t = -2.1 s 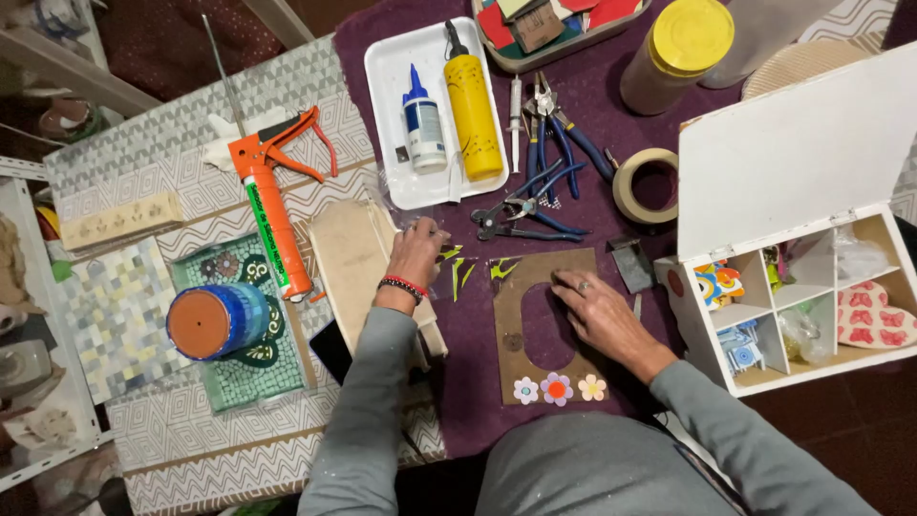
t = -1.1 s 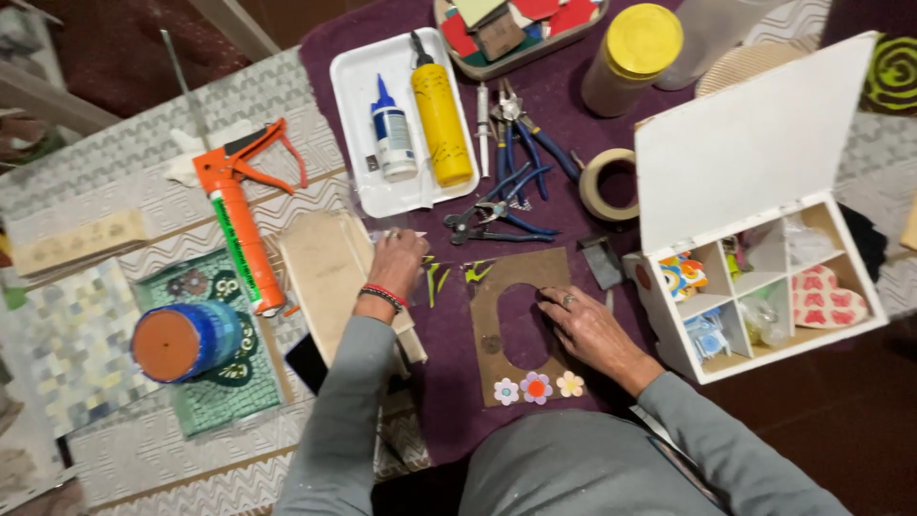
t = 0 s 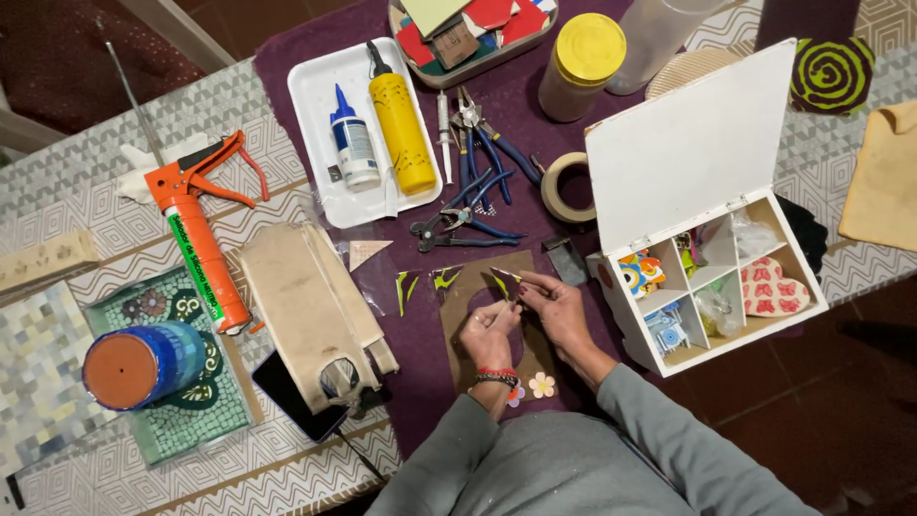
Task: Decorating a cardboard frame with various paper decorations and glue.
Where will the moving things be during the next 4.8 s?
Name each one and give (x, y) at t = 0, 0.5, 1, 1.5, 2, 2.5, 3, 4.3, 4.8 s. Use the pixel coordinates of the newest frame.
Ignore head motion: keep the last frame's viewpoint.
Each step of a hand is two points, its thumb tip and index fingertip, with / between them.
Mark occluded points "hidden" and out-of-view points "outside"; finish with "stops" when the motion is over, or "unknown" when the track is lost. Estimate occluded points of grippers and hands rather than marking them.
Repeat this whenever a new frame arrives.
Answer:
black and green triangular tile piece: (502, 281) (513, 271) (518, 266) (523, 267) (523, 266) (524, 264) (524, 263) (522, 263) (517, 264)
left hand: (511, 308)/(504, 304) (497, 292)/(501, 280) (507, 306)/(513, 283) (509, 292)/(512, 268) (512, 303)/(517, 274) (512, 301)/(517, 277) (512, 306)/(518, 286) (461, 302)/(473, 289) (422, 309)/(411, 292)
right hand: (522, 293)/(522, 273) (532, 272)/(528, 255) (539, 285)/(539, 279) (537, 289)/(547, 272) (542, 283)/(546, 273) (543, 283)/(548, 273) (542, 284)/(548, 270) (550, 287)/(546, 269) (541, 283)/(542, 265)

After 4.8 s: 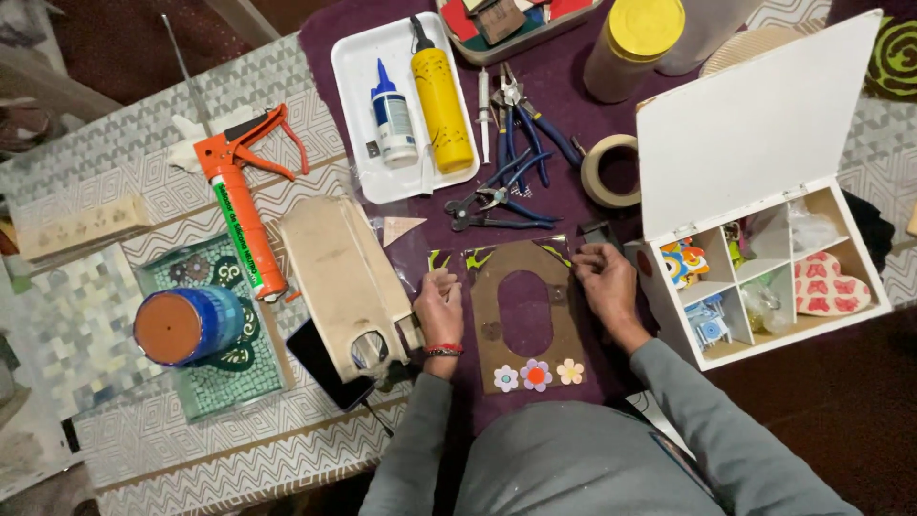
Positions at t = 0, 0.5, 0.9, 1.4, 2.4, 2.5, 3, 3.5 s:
left hand: (456, 289)/(446, 272) (464, 324)/(461, 313) (471, 326)/(469, 316) (475, 331)/(473, 321) (466, 315)/(473, 318) (475, 223)/(481, 221) (510, 9)/outside outside
right hand: (580, 269)/(582, 252) (589, 314)/(582, 298) (581, 312)/(582, 300) (581, 299)/(579, 293) (587, 296)/(585, 292) (592, 294)/(587, 293) (591, 309)/(585, 309) (599, 306)/(591, 306)

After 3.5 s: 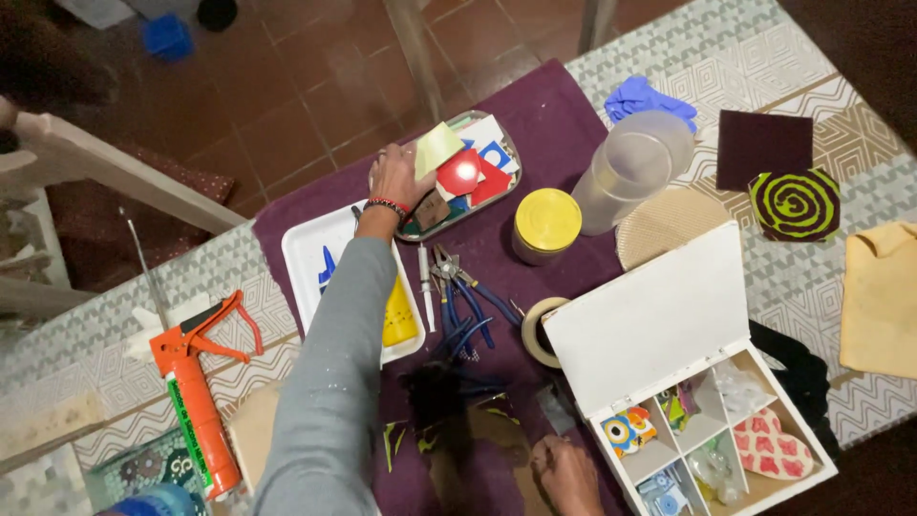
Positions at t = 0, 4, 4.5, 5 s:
white broken tile: hidden (423, 90) (348, 346) outside
pale yellow rectangular tile: (436, 149) (423, 205) stops
left hand: (433, 179)/(414, 152) (401, 54)/(398, 45) (294, 314)/(291, 295) outside/(385, 515)

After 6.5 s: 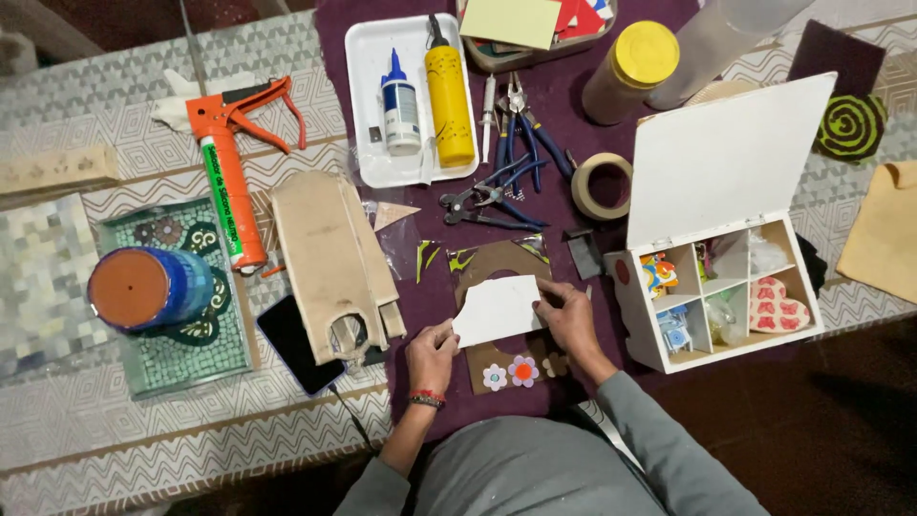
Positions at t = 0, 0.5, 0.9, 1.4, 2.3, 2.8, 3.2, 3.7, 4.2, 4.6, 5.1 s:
white broken tile: (497, 310) (556, 152) (563, 119) (561, 97) (552, 14) stops
pale yellow rectangular tile: (510, 20) (510, 20) (510, 20) outside (432, 220) (407, 215) (408, 232) (487, 246) (518, 300) (503, 307) (494, 298)
left hand: (456, 342)/(451, 321) (479, 95)/(484, 80) (485, 73)/(524, 22) (483, 35)/outside (426, 246)/(449, 211) (415, 228)/(418, 215) (418, 241)/(409, 218) (492, 289)/(460, 225) (500, 338)/(486, 277) (482, 338)/(468, 299) (477, 333)/(461, 294)
right hand: (535, 306)/(539, 287) (583, 190)/(583, 182) (567, 180)/(559, 170) (562, 156)/(559, 151) (556, 67)/(563, 62) (547, 62)/(565, 59) (553, 79)/(556, 77) (505, 241)/(501, 222) (561, 297)/(556, 274) (543, 305)/(544, 290) (536, 294)/(535, 279)

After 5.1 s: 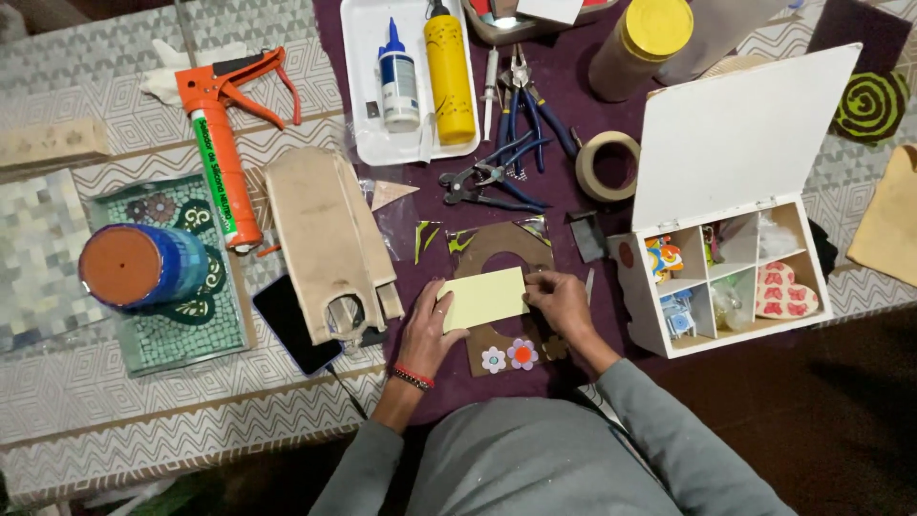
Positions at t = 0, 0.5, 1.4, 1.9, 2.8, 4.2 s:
left hand: (465, 333)/(449, 294) (459, 337)/(450, 298) (453, 340)/(453, 298) (454, 338)/(454, 298) (452, 338)/(455, 298) (415, 263)/(408, 235)

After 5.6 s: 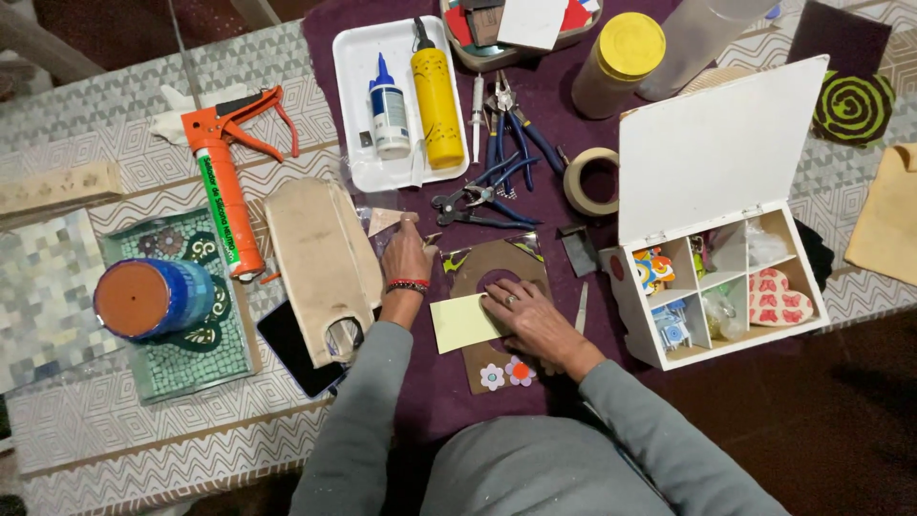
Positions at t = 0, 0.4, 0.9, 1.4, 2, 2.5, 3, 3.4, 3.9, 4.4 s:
black and green triangular tile piece: (431, 241) (421, 254) (466, 345) (470, 353) (431, 331) stops
pale yellow rectangular tile: (471, 321) (477, 317) (565, 246) (566, 268) (551, 211) (515, 166) (526, 176) stops
white flower with blue center: (491, 377) (491, 377) (491, 377) (491, 377) (491, 377) (491, 377) (491, 377) (500, 386) (530, 350) (516, 317)
left hand: (432, 248)/(414, 221) (412, 235)/(407, 218) (449, 346)/(441, 332) (456, 351)/(456, 336) (422, 342)/(423, 312) (430, 330)/(441, 298) (504, 402)/(491, 352) (502, 397)/(500, 363) (528, 355)/(535, 322) (470, 330)/(469, 297)
right hand: (509, 343)/(485, 301) (514, 337)/(490, 290) (555, 295)/(583, 257) (558, 307)/(594, 271) (543, 250)/(569, 217) (523, 209)/(537, 167) (540, 333)/(528, 315) (529, 385)/(518, 374) (566, 386)/(552, 358) (550, 379)/(535, 351)

